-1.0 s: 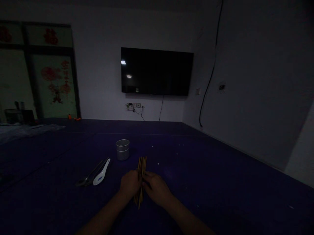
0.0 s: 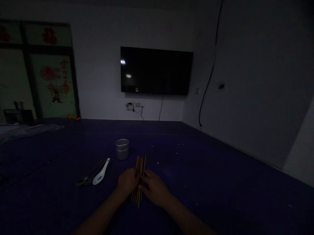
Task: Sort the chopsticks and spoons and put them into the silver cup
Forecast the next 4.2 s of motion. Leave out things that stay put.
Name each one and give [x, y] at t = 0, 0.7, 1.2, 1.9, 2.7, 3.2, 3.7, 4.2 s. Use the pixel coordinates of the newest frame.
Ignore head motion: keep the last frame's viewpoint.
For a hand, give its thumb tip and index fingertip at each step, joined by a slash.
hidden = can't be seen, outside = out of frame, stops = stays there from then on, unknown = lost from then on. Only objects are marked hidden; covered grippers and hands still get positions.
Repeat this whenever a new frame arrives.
right hand: [140, 188]/[137, 177] [142, 185]/[137, 177] [143, 184]/[138, 179] [142, 184]/[138, 180] [143, 183]/[139, 175] [144, 181]/[140, 178] [145, 185]/[140, 177] [144, 185]/[140, 173]

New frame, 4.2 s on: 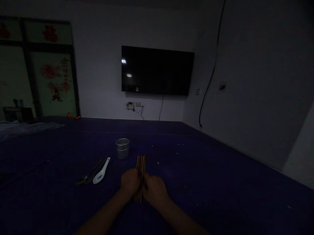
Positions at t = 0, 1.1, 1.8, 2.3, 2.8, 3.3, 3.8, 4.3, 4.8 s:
left hand: [139, 172]/[138, 174] [140, 170]/[139, 171] [140, 166]/[140, 175] [134, 169]/[132, 174] [137, 171]/[134, 176] stops
right hand: [145, 184]/[140, 173] [147, 183]/[141, 169] [143, 184]/[136, 176] [144, 179]/[137, 176] [144, 182]/[137, 180] [142, 183]/[136, 179] stops

